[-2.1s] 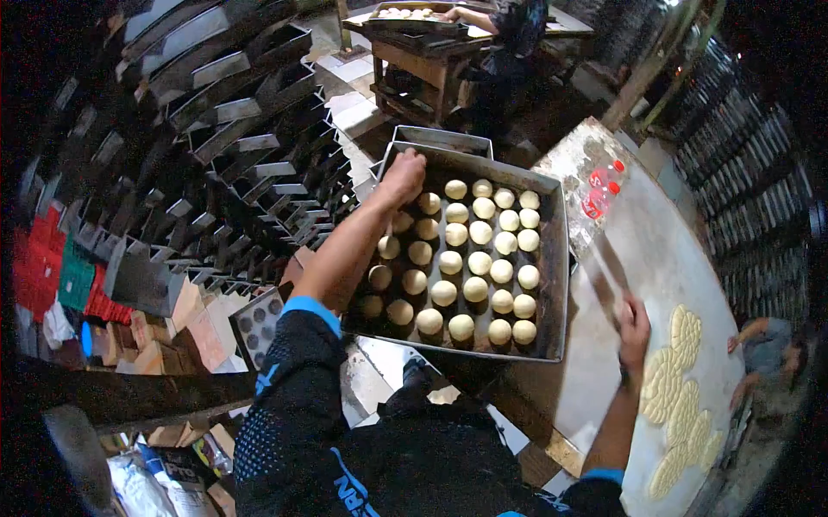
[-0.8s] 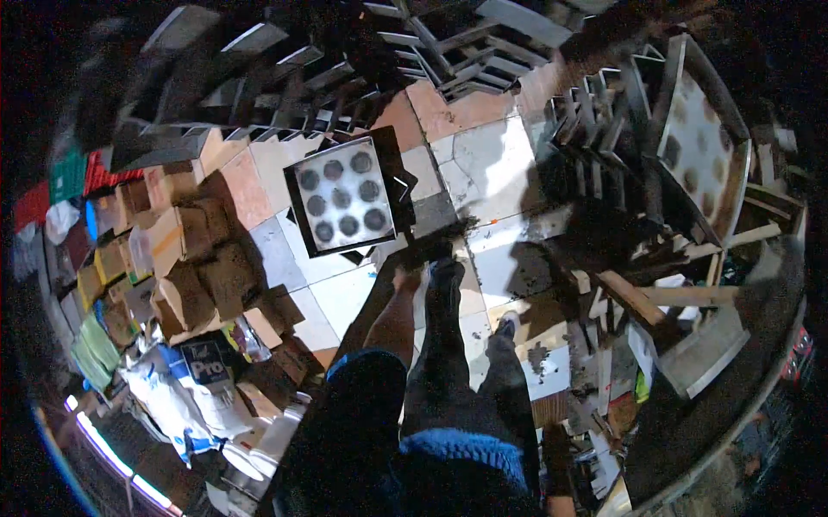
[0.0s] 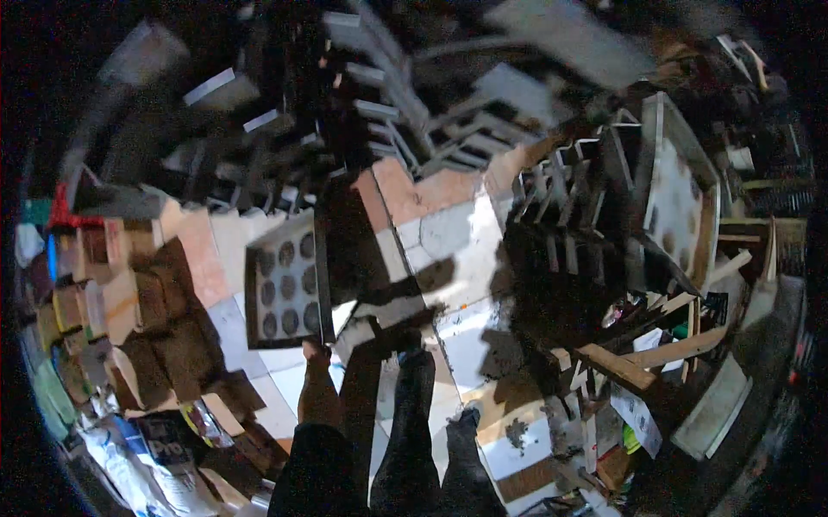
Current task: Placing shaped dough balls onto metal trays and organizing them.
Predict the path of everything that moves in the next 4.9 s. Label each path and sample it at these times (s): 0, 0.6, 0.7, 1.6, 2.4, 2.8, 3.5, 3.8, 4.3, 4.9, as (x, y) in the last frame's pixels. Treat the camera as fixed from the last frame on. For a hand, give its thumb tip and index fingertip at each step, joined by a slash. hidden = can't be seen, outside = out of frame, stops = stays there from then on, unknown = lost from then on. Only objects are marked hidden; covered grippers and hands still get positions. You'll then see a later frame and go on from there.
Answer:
square metal baking tray: (287, 282) (401, 237) (440, 229) (729, 475) (747, 451) stops
dough ball: hidden hidden hidden hidden hidden (696, 434) (677, 474) (653, 509) (668, 485) (673, 478)
dough ball: hidden hidden hidden hidden hidden (697, 435) (678, 475) (644, 509) outside outside
left hand: (318, 332)/(313, 330) (353, 293)/(380, 287) (366, 294)/(397, 280) outside (692, 496)/(698, 485) (696, 438)/(697, 429) (681, 475)/(680, 468) (650, 514)/(660, 502) (659, 491)/(668, 481) (668, 482)/(671, 478)
right hand: (540, 464)/(535, 461) (533, 496)/(525, 492) (535, 498)/(527, 493) outside/(550, 515) outside outside outside (642, 511)/(647, 506) outside outside

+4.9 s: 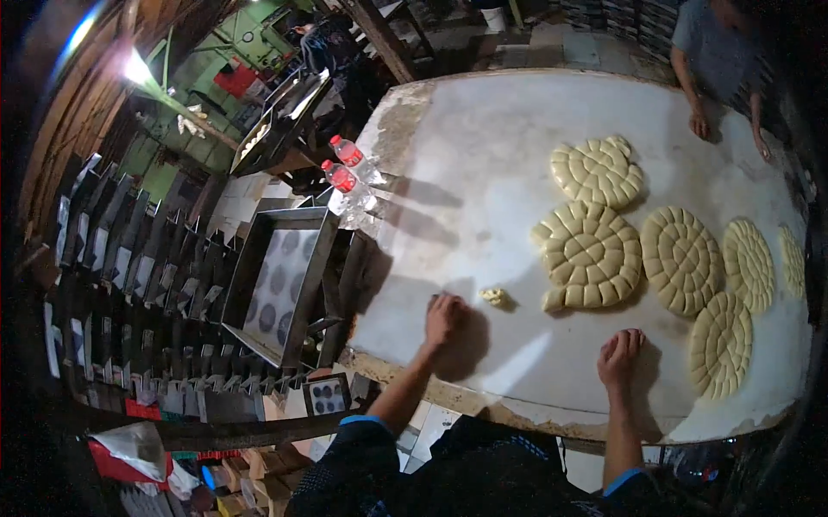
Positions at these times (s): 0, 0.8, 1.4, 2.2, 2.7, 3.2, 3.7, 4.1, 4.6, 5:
dough ball: (449, 310) (463, 348) (455, 345) (435, 338) (425, 307) (431, 369) (292, 322) (290, 326) stops
dough ball: (618, 352) (621, 372) (484, 347) (603, 380) (613, 357) (619, 377) (280, 293) (296, 308) stops
dough ball: hidden hidden hidden hidden hidden hidden hidden hidden (563, 294) (539, 311)
left hand: (471, 315)/(469, 308) (470, 347)/(473, 335) (464, 346)/(472, 338) (456, 346)/(463, 330) (444, 309)/(446, 302) (427, 371)/(435, 354) (302, 329)/(281, 301) (302, 311)/(280, 291) (578, 294)/(565, 282) (551, 304)/(539, 294)
right hand: (612, 351)/(617, 349) (609, 356)/(613, 357) (469, 331)/(479, 341) (592, 376)/(597, 371) (604, 348)/(609, 346) (609, 360)/(612, 366) (272, 307)/(268, 294) (471, 318)/(475, 319) (602, 373)/(606, 375) (598, 364)/(601, 369)

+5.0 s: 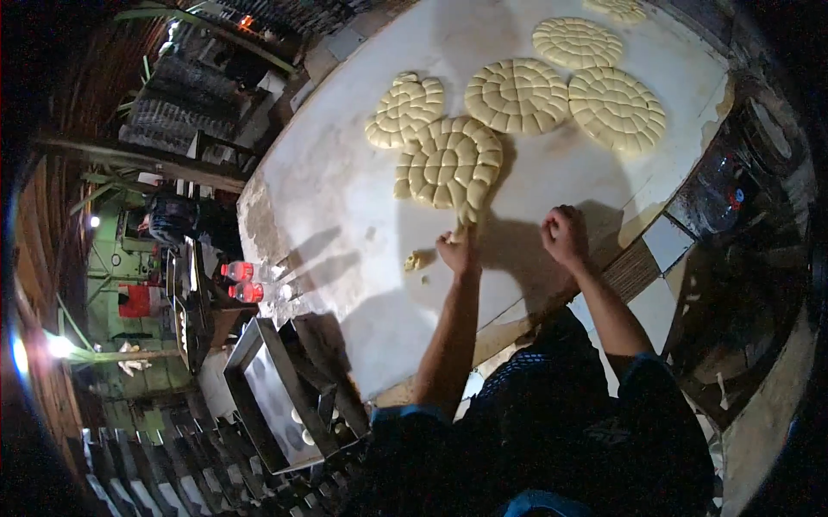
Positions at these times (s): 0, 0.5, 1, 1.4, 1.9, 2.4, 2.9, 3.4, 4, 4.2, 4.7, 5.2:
dough ball: (454, 238) (432, 318) (392, 311) (408, 349) (395, 327) (417, 360) (306, 433) (298, 443) stops
dough ball: (466, 217) (482, 284) (557, 238) (559, 232) (557, 194) (566, 213) (290, 423) stops
dough ball: hidden hidden hidden hidden hidden hidden hidden hidden (416, 181) (383, 230) (410, 323) (386, 332)
dough ball: hidden hidden hidden hidden hidden hidden hidden hidden hidden (401, 216) (435, 307) (574, 256)
left hand: (461, 225)/(448, 229) (437, 315)/(433, 309) (405, 299)/(395, 295) (422, 329)/(420, 324) (407, 320)/(401, 315) (420, 369)/(403, 349) (309, 435)/(300, 431) (379, 300)/(365, 286) (402, 182)/(403, 187) (383, 218)/(384, 230) (410, 320)/(407, 310) (389, 315)/(391, 309)
right hand: (540, 224)/(547, 224) (480, 284)/(492, 269) (542, 228)/(551, 223) (556, 229)/(553, 220) (542, 191)/(542, 187) (546, 204)/(549, 207) (294, 432)/(282, 424) (476, 245)/(481, 245) (529, 218)/(533, 216) (524, 214)/(529, 214) (425, 313)/(430, 300) (567, 250)/(575, 237)

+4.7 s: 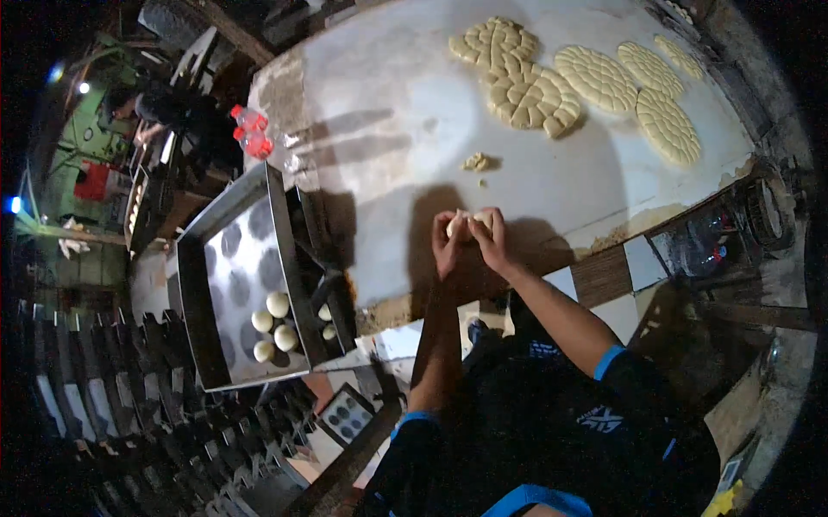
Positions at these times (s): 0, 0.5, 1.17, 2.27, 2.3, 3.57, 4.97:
dough ball: (455, 227) (427, 226) (438, 196) (232, 362) (239, 366) hidden (245, 356)
dough ball: (483, 221) (615, 219) (574, 166) (293, 270) (259, 300) hidden (246, 330)
dough ball: hidden hidden hidden hidden hidden (541, 136) (464, 276)
dough ball: hidden hidden hidden hidden hidden (556, 135) (587, 214)
left hand: (458, 223)/(456, 213) (436, 212)/(434, 209) (438, 200)/(437, 199) (255, 349)/(235, 337) (249, 362)/(231, 351) (547, 126)/(560, 131) (474, 265)/(466, 252)
right hand: (471, 223)/(478, 212) (610, 214)/(618, 207) (571, 169)/(574, 165) (323, 262)/(307, 246) (273, 298)/(250, 280) (560, 118)/(548, 130) (581, 215)/(582, 210)

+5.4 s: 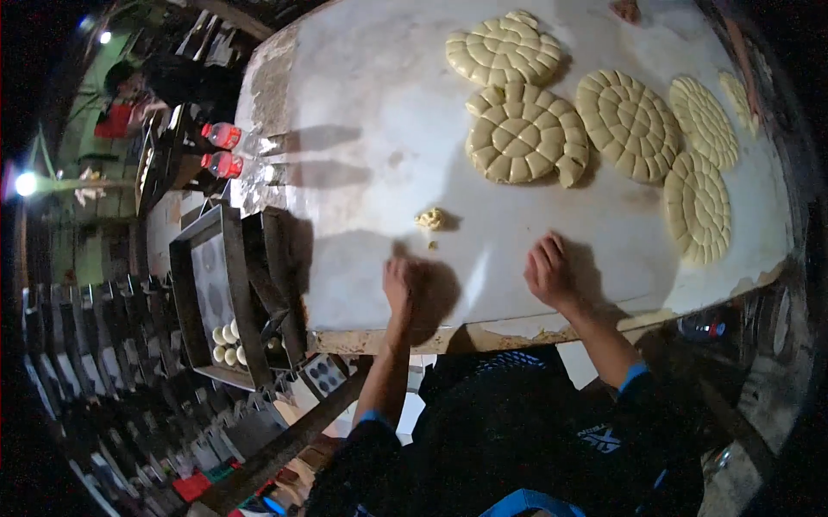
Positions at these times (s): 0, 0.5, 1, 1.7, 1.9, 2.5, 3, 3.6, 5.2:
dough ball: (404, 274) (430, 257) (200, 344) (207, 341) stops
dough ball: (542, 265) (559, 230) (303, 258) (215, 338) stops
dough ball: hidden hidden hidden hidden hidden (558, 176) (445, 280) (358, 263) (225, 324)
dough ball: hidden hidden hidden hidden hidden (572, 164) (493, 278) (566, 270) (423, 235)
left hand: (425, 267)/(424, 252) (441, 260)/(445, 246) (215, 337)/(206, 328) (336, 330)/(324, 321) (490, 284)/(494, 256) (559, 175)/(566, 183) (465, 281)/(459, 275) (399, 265)/(388, 261) (239, 334)/(223, 317)
right hand: (553, 260)/(557, 255) (560, 226)/(564, 219) (305, 259)/(303, 246) (375, 224)/(380, 222) (563, 216)/(567, 214) (579, 171)/(580, 170) (485, 285)/(511, 268) (552, 266)/(562, 264) (410, 225)/(418, 227)

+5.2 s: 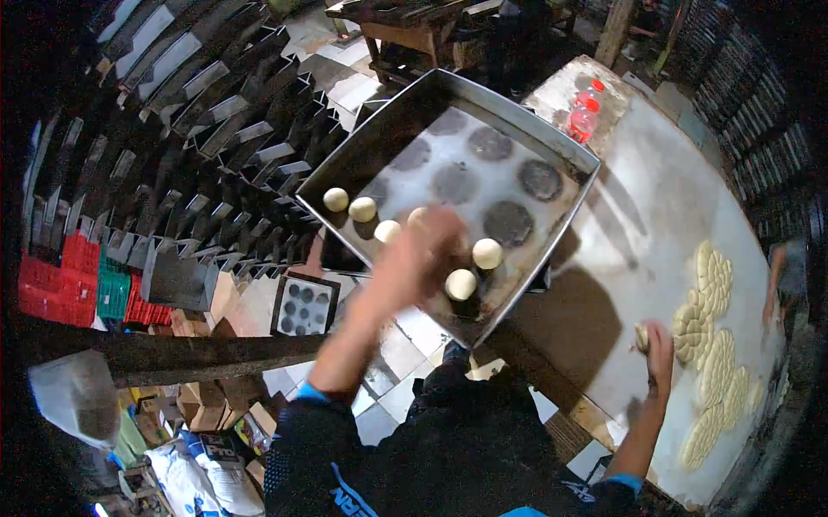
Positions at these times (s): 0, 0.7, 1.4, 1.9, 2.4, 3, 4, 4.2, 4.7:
dough ball: (444, 237) (378, 189) stops
dough ball: (643, 336) (404, 206) stops
dough ball: hidden hidden (654, 299) (622, 363) (555, 331) (567, 363) (563, 359) (537, 323) (342, 204)
dough ball: hidden hidden (656, 309) (624, 369) (643, 416) (625, 414) (664, 405) (662, 380) (501, 234)
left hand: (439, 263)/(457, 228) (490, 309)/(488, 299) (670, 306)/(650, 299) (633, 366)/(626, 352) (542, 348)/(546, 344) (572, 366)/(576, 359) (500, 367)/(509, 352) (514, 325)/(536, 292) (364, 186)/(347, 147)
right hand: (651, 326)/(643, 328) (638, 279)/(638, 282) (660, 401)/(662, 402) (642, 391)/(640, 397) (642, 408)/(643, 412) (623, 410)/(628, 405) (664, 395)/(664, 395) (667, 370)/(663, 370) (522, 247)/(526, 237)

